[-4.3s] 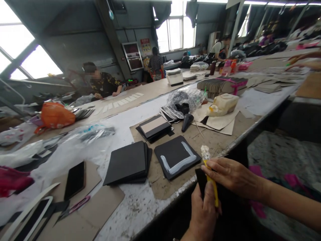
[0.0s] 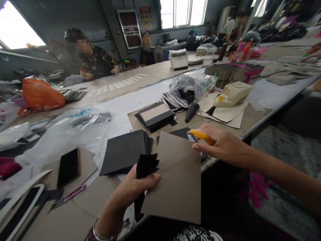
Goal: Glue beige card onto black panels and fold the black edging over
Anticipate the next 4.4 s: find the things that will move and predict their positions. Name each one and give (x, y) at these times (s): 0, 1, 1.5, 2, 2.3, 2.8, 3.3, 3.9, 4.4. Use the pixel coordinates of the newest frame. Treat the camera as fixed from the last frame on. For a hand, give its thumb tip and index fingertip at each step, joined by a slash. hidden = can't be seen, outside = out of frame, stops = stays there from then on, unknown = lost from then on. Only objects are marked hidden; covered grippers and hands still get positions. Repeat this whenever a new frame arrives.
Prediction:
yellow-handled glue brush: (206, 139) (201, 137) (200, 142) (201, 143) (200, 143) (199, 143) (200, 143) (198, 143) (197, 145)
beige card: (176, 177) (180, 146) (182, 149) (183, 149) (182, 150) (181, 149) (182, 149) (181, 150) (180, 152)
black edging strips: (145, 171) (158, 153) (161, 154) (162, 154) (161, 154) (161, 154) (161, 153) (161, 154) (162, 156)
left hand: (160, 175)/(155, 172) (165, 154)/(163, 161) (166, 157)/(165, 163) (166, 156)/(165, 163) (167, 156)/(165, 163) (167, 157)/(165, 163) (166, 156)/(165, 162) (167, 155)/(165, 161) (164, 158)/(165, 162)
right hand: (195, 144)/(192, 138) (192, 140)/(197, 145) (193, 144)/(195, 147) (194, 144)/(199, 148) stops

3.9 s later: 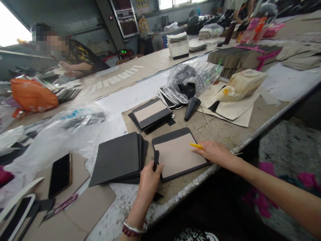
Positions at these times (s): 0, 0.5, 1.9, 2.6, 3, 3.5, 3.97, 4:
yellow-handled glue brush: (199, 147) (197, 149) (199, 147) (199, 146) (198, 145) (191, 158) (224, 148) (222, 152)
beige card: (180, 155) (177, 156) (180, 154) (182, 152) (181, 150) (176, 149) (183, 149) (183, 149)
black edging strips: (156, 160) (158, 162) (157, 159) (158, 159) (175, 167) (178, 167) (158, 165) (157, 171)
left hand: (163, 162)/(161, 168) (160, 164)/(162, 169) (161, 165)/(161, 169) (161, 165)/(161, 166) (161, 170)/(168, 161) (171, 169)/(177, 155) (157, 171)/(162, 169) (156, 175)/(161, 172)
right hand: (194, 148)/(199, 150) (195, 150)/(199, 149) (194, 149)/(200, 150) (194, 148)/(199, 150) (194, 148)/(199, 150) (195, 155)/(196, 155) (211, 145)/(214, 149) (212, 145)/(213, 151)

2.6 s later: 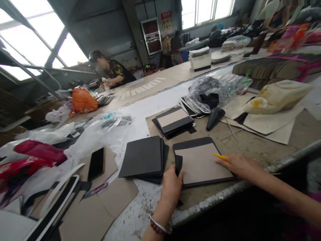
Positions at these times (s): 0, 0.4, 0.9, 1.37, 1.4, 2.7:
yellow-handled glue brush: (223, 159) (222, 158) (214, 169) (256, 160) (253, 163) (240, 181)
beige card: (202, 163) (201, 161) (196, 159) (203, 159) stops
black edging strips: (178, 165) (196, 175) (199, 176) (179, 170) (178, 175) (189, 201)
left hand: (181, 171)/(181, 173) (181, 176)/(188, 168) (191, 177)/(198, 164) (179, 176)/(183, 175) (177, 179)/(182, 178) (179, 192)/(184, 186)
right hand: (217, 159)/(223, 164) (217, 160)/(223, 163) (218, 166)/(219, 168) (241, 155)/(243, 162) (242, 155)/(243, 163) (231, 172)/(235, 174)

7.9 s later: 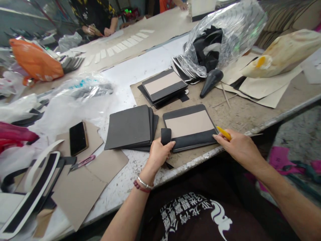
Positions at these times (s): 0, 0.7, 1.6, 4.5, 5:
yellow-handled glue brush: (225, 134) (224, 133) (222, 132) (279, 48) (280, 52)
right hand: (215, 136)/(222, 140) (217, 136)/(223, 141) (219, 135)/(221, 137) (273, 50)/(268, 51) (275, 52)/(270, 54)

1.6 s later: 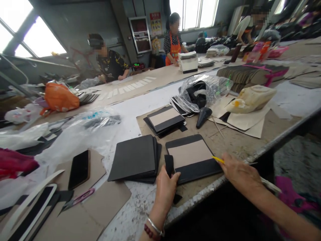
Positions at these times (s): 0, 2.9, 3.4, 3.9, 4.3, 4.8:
yellow-handled glue brush: (220, 161) (245, 97) (246, 99) (272, 106) (195, 148) (182, 146)
black edging strips: (170, 165) hidden hidden hidden (190, 205) (185, 192)
right hand: (218, 164)/(220, 166) (241, 98)/(239, 98) (243, 100)/(240, 100) (275, 101)/(272, 103) (191, 146)/(190, 147) (181, 147)/(180, 146)

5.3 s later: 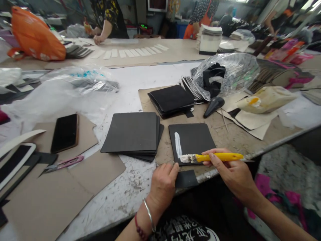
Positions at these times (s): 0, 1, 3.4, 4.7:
yellow-handled glue brush: (211, 158) (241, 145) outside (224, 149)
black edging strips: (186, 179) (185, 174) hidden (170, 145)
beige card: hidden hidden outside (197, 146)
right hand: (210, 153)/(206, 155) (239, 144)/(232, 144) outside (217, 150)/(219, 155)

